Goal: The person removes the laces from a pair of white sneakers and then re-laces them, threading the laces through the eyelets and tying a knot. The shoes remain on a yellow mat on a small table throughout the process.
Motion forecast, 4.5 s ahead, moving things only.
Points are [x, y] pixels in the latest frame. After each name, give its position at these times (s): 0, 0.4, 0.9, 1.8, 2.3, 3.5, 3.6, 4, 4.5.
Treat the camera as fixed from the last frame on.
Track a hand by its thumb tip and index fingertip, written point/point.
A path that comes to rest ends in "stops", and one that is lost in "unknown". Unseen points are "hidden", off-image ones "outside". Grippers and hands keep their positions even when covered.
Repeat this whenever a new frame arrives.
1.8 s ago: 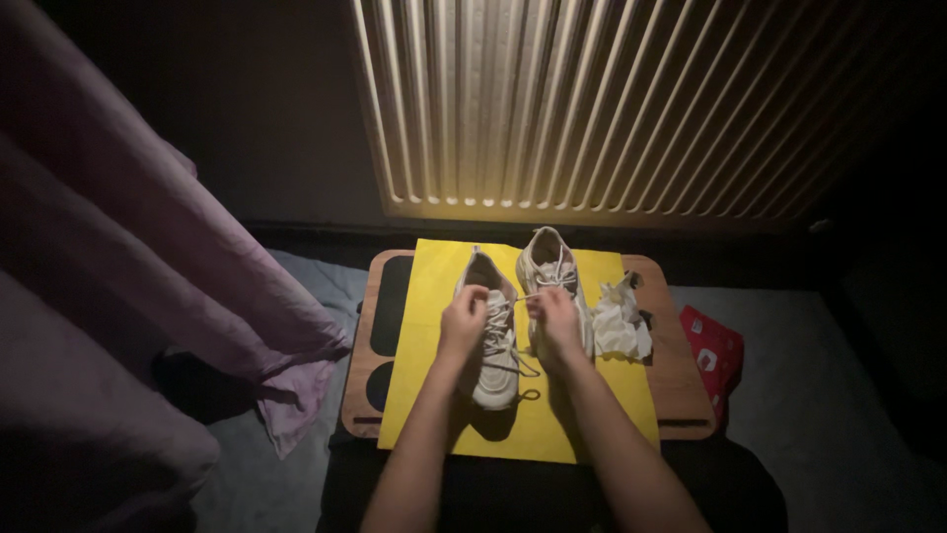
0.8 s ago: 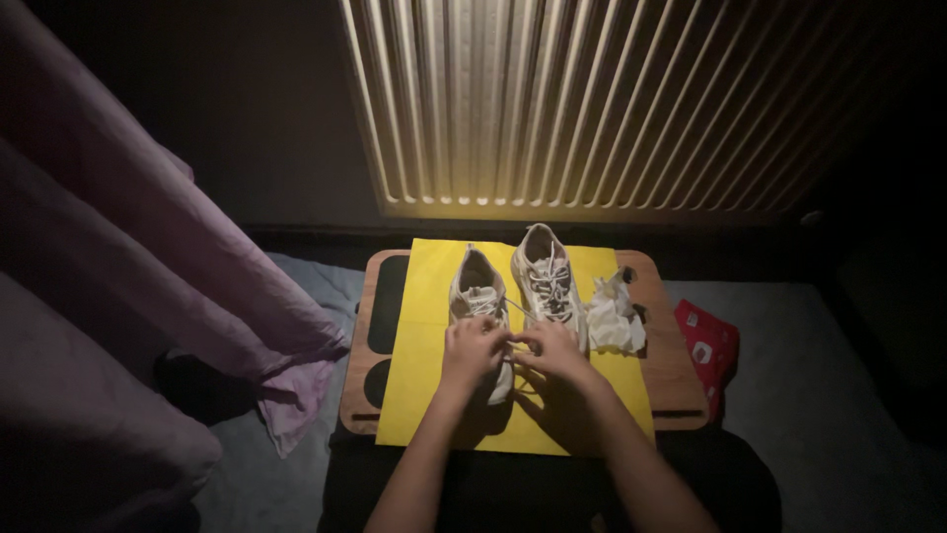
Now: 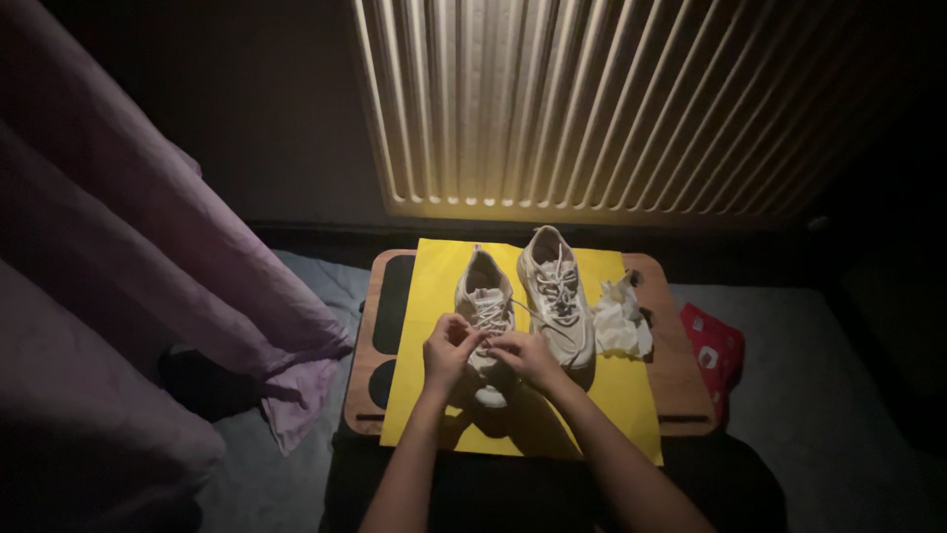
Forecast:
left hand: [481, 330]/[471, 324] [493, 356]/[494, 337] [459, 316]/[453, 305] [457, 313]/[461, 314] [455, 317]/[454, 319] [494, 348]/[495, 341] [498, 353]/[498, 346] [461, 354]/[470, 350] [493, 360]/[504, 343]
right hand: [493, 352]/[488, 342] [504, 346]/[498, 333] [487, 300]/[491, 297] [473, 315]/[477, 312] [514, 309]/[505, 288] [506, 363]/[495, 346] [503, 364]/[496, 348] [513, 356]/[514, 349] [511, 358]/[513, 350]

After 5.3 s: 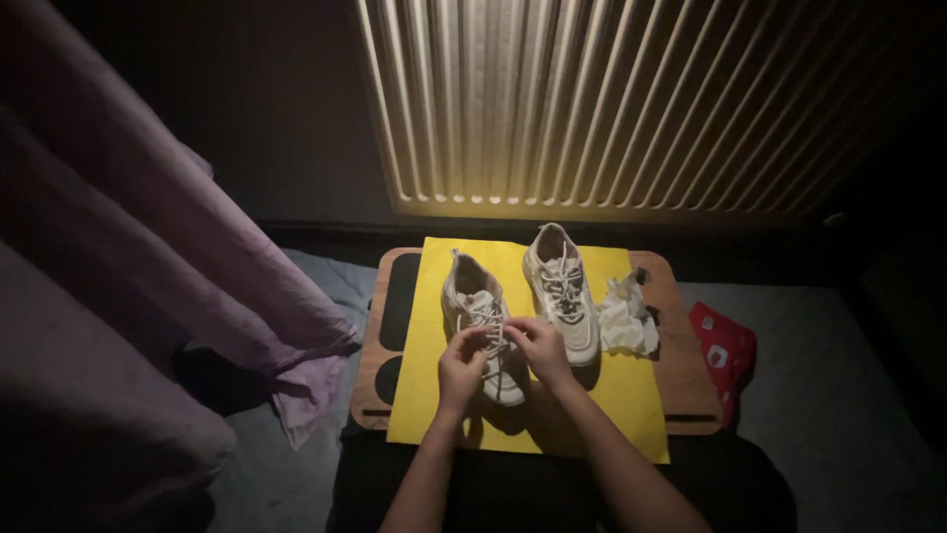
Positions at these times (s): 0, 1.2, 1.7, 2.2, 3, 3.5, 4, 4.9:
left hand: [485, 351]/[486, 328] [462, 347]/[457, 345] [485, 335]/[479, 327] [474, 313]/[471, 310] [481, 333]/[476, 321] [482, 330]/[476, 321] [480, 329]/[455, 323] [495, 360]/[443, 310]
right hand: [507, 328]/[506, 322] [506, 328]/[499, 311] [494, 332]/[490, 323] [496, 336]/[490, 320] [490, 316]/[488, 313] [495, 333]/[490, 321] [494, 329]/[492, 322] [478, 304]/[475, 298]

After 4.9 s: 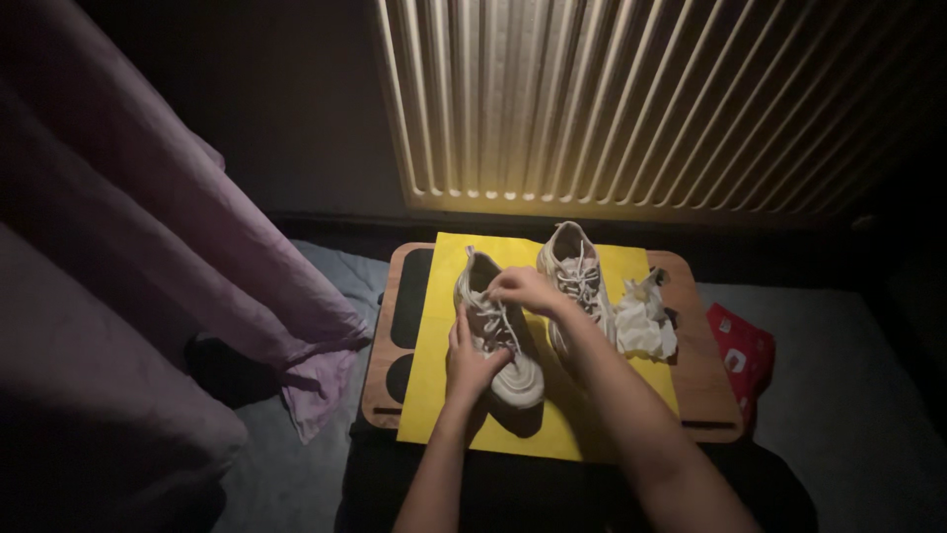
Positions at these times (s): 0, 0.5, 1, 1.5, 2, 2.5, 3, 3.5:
white sneaker: [496, 329] [498, 330] [500, 330] [504, 324] [514, 317] [513, 307] stops
white sneaker: [577, 293] [577, 293] [573, 299] [574, 308] [575, 327] [572, 321] [568, 317] [570, 311]
left hand: [509, 354]/[458, 304] [497, 317]/[473, 283] [491, 305]/[482, 294] [494, 287]/[490, 284] [510, 278]/[509, 279] [528, 343]/[490, 297] [526, 379]/[482, 332] [529, 376]/[485, 331]
right hand: [493, 298]/[490, 292] [505, 296]/[502, 288] [582, 267]/[574, 241] [583, 266]/[578, 267] [583, 289]/[579, 287] [573, 345]/[597, 312] [544, 392]/[583, 336] [548, 386]/[583, 331]

